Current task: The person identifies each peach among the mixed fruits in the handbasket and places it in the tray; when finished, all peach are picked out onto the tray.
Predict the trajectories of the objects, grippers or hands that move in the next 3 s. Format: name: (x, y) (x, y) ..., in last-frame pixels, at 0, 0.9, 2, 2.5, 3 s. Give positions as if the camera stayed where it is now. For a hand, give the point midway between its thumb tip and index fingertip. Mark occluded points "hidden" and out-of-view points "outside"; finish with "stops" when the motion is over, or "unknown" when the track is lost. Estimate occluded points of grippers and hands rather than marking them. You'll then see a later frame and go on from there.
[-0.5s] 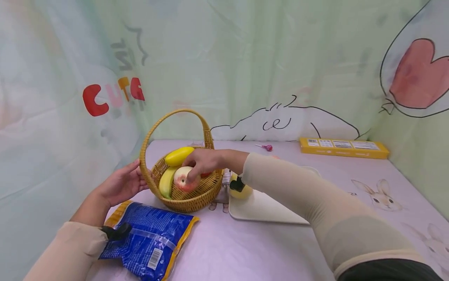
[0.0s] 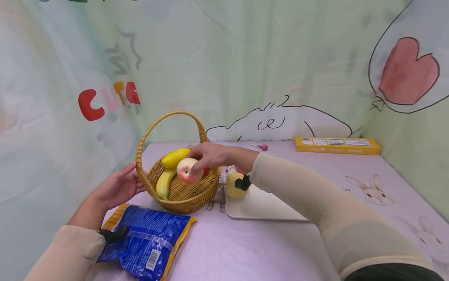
pale pink and cream peach: (188, 170) (209, 165) (249, 166) (259, 176) hidden
right hand: (199, 168) (219, 163) (262, 165) (269, 175) unknown

